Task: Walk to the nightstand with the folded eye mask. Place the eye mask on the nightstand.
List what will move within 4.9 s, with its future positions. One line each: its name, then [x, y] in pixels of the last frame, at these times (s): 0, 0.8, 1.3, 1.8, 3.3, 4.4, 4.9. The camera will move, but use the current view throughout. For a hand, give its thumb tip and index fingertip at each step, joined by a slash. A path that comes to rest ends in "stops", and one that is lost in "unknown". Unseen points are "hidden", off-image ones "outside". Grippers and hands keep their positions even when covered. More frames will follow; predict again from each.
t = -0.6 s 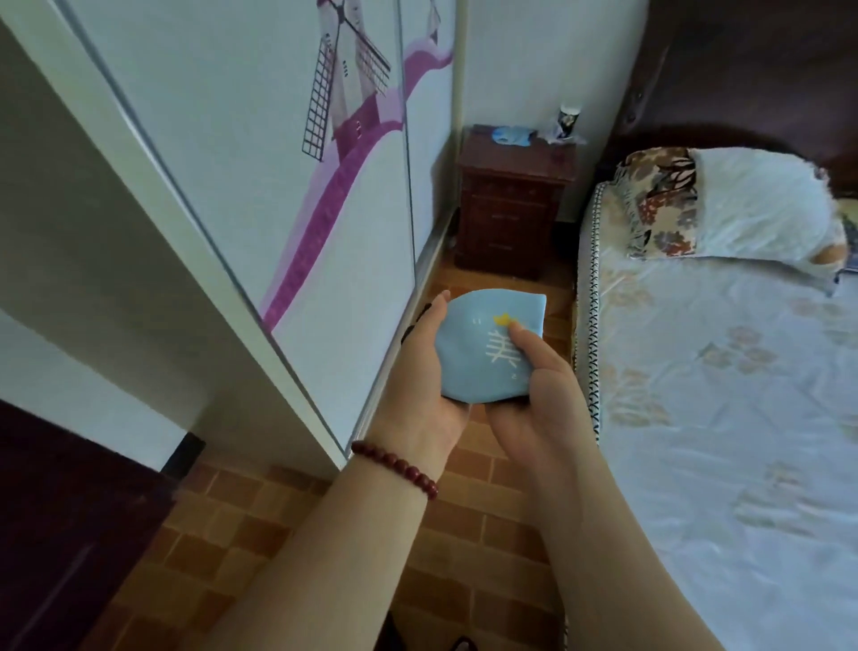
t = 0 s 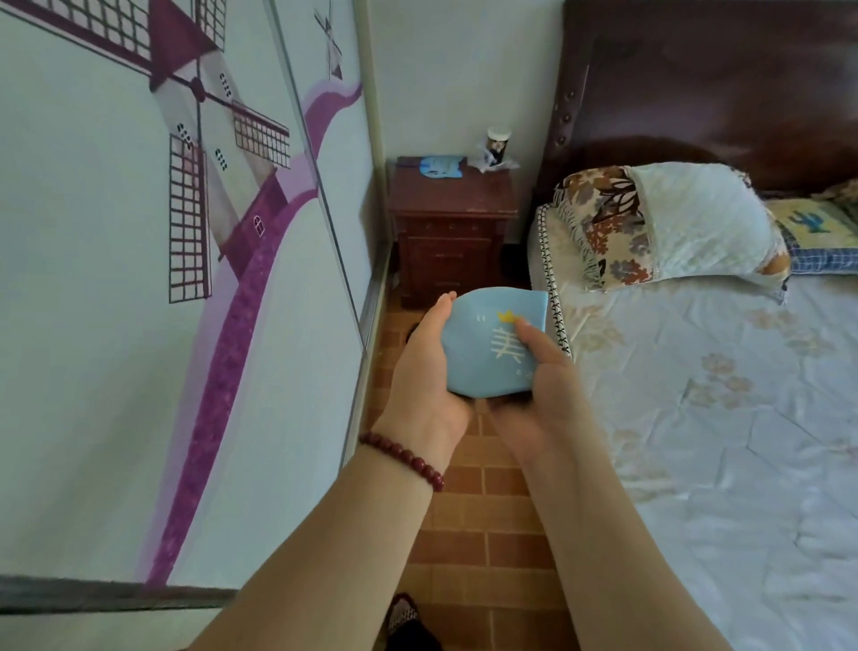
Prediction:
folded light blue eye mask: [492, 341] [589, 155] [556, 110] [504, 65] [453, 62] [446, 139] [443, 152]
left hand: [456, 297]/[491, 305] [568, 123]/[590, 141] [536, 83]/[553, 106] [495, 47]/[502, 58] [443, 57]/[447, 60] [437, 138]/[438, 135] [435, 154]/[436, 154]
right hand: [502, 322]/[489, 318] [596, 140]/[583, 142] [569, 95]/[556, 99] [517, 55]/[507, 59] [464, 59]/[458, 60] [454, 141]/[456, 145] [452, 156]/[453, 155]

